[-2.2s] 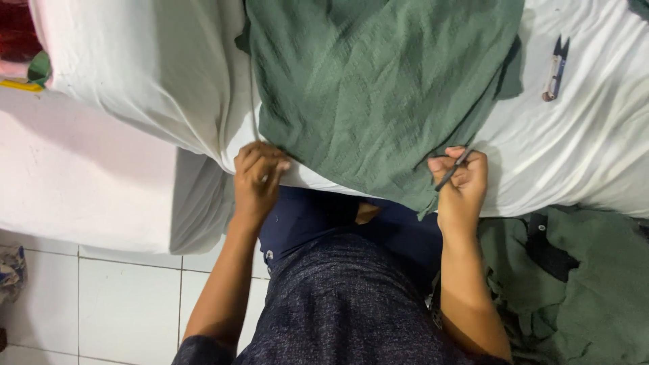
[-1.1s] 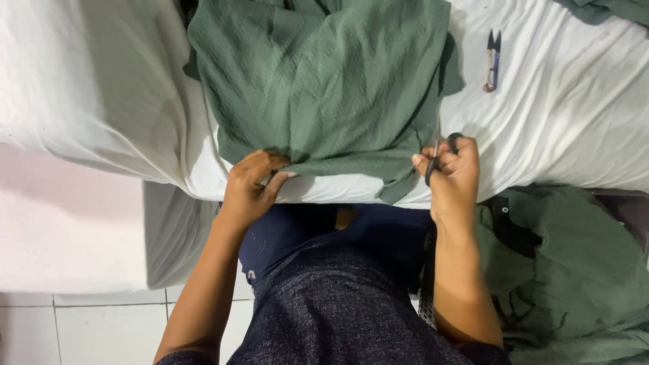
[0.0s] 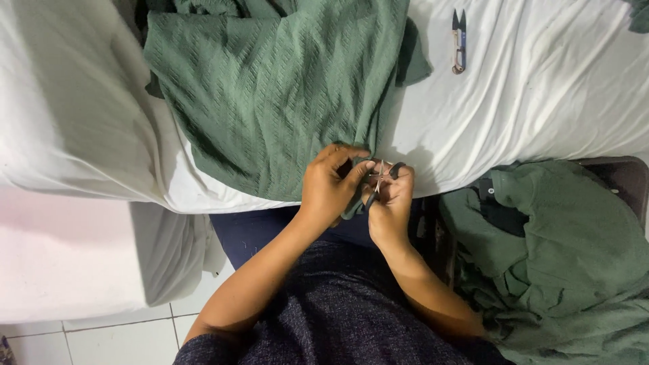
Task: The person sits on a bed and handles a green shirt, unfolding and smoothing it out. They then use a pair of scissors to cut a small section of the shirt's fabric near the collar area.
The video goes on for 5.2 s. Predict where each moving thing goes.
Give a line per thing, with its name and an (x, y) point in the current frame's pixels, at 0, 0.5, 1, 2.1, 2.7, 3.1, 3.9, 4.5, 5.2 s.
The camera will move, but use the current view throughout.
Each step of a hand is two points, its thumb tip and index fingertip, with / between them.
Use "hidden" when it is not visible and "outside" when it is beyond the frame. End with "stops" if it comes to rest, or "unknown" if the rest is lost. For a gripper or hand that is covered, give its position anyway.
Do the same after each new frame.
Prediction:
green shirt: (282, 81) (287, 82) (285, 64) (283, 75) (280, 75) (283, 74) (276, 73) (277, 76) (281, 78)
black-handled scissors: (380, 180) (442, 162) (391, 157) (423, 138) (434, 135) (364, 167) (386, 141) (336, 129) (328, 145)
left hand: (371, 160)/(363, 151) (311, 227)/(310, 212) (224, 156)/(226, 145) (252, 189)/(228, 161) (183, 151)/(181, 156) (214, 174)/(199, 145) (228, 161)/(213, 149) (270, 176)/(257, 163) (225, 147)/(235, 149)
right hand: (361, 184)/(383, 177) (415, 160)/(443, 149) (400, 155)/(398, 147) (396, 141)/(429, 126) (407, 130)/(431, 113) (339, 176)/(353, 154) (362, 144)/(377, 140) (310, 135)/(332, 120) (304, 158)/(325, 142)

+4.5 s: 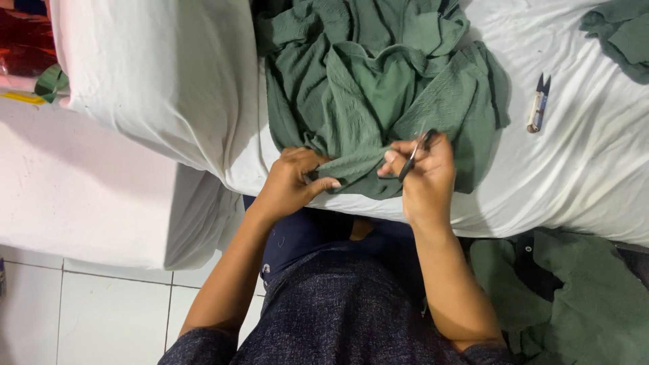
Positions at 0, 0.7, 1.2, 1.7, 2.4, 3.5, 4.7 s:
green shirt: (377, 91) (381, 94) (381, 90) (380, 88) (388, 89) (385, 92) (394, 98)
black-handled scissors: (416, 154) (399, 166) (350, 183) (400, 205) (446, 188) (429, 126) (421, 171)
left hand: (339, 179)/(331, 165) (312, 143)/(319, 147) (317, 151)/(322, 149) (313, 167)/(316, 158) (356, 180)/(354, 156) (389, 95)/(396, 104) (362, 145)/(373, 125)
right hand: (389, 153)/(414, 144) (372, 171)/(397, 162) (335, 166)/(351, 174) (370, 210)/(392, 195) (419, 178)/(448, 180) (399, 115)/(430, 111) (398, 158)/(423, 158)

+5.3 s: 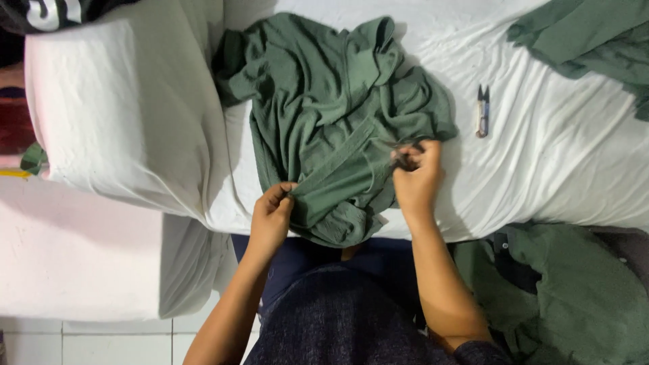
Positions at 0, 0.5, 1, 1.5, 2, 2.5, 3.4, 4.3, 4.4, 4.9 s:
green shirt: (337, 124) (338, 125) (341, 127) (344, 141) (343, 141) (338, 120) (338, 129) stops
black-handled scissors: (406, 152) (418, 157) (446, 171) (484, 212) (419, 161) (485, 58) (446, 170) (440, 190) (432, 224) (394, 144)
left hand: (288, 200)/(299, 188) (360, 162)/(354, 131) (334, 162)/(342, 158) (386, 235)/(383, 239) (284, 187)/(282, 183) (214, 108)/(194, 94) (236, 194)/(224, 173) (269, 169)/(261, 154) (263, 163)/(256, 150) (269, 156)/(264, 142)
right hand: (395, 155)/(415, 143) (409, 163)/(430, 150) (423, 167)/(447, 164) (439, 224)/(455, 215) (406, 162)/(431, 147) (462, 57)/(498, 57) (435, 178)/(458, 166) (419, 187)/(428, 188) (407, 245)/(416, 225) (389, 148)/(405, 140)

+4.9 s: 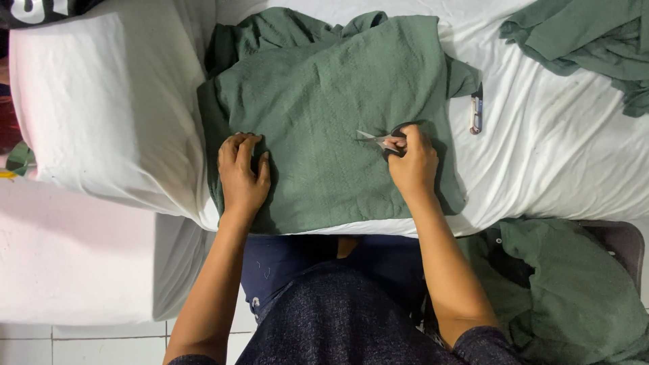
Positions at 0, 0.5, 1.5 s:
black-handled scissors: (389, 141) (433, 216) (425, 102)
left hand: (264, 153)/(259, 139) (259, 149)/(250, 133) (253, 142)/(239, 141)
right hand: (385, 145)/(401, 137) (407, 226)/(420, 210) (409, 110)/(431, 92)

